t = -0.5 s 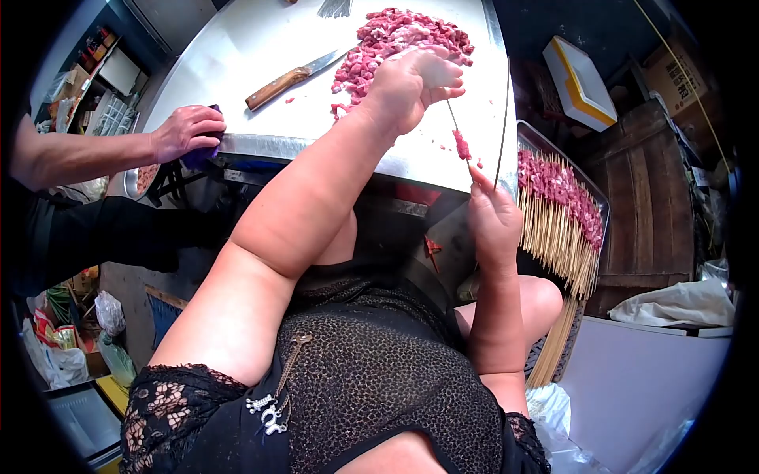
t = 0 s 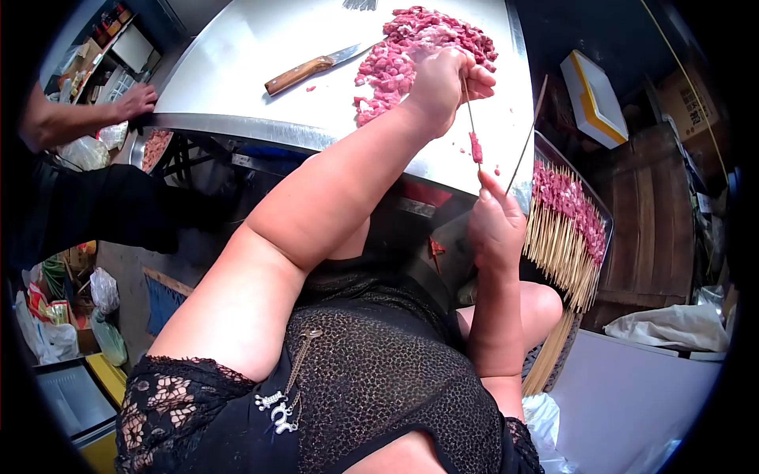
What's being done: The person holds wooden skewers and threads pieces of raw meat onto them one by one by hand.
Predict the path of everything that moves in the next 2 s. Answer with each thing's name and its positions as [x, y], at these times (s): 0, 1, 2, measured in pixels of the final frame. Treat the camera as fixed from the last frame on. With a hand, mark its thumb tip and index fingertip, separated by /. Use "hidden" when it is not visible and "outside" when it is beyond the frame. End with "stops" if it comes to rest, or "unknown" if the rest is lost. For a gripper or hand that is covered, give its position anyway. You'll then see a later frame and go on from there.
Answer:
wooden skewer with meat: [476, 145] [505, 145] [483, 152]
bare wooden skewer: [528, 137] [550, 142] [520, 138]
piece of raw meat: [464, 72] [504, 113] [475, 121]
left hand: [460, 57]/[481, 69] [438, 79]/[432, 78] [452, 53]/[468, 59]
right hand: [484, 193]/[480, 174] [510, 191]/[507, 171] [493, 199]/[491, 179]

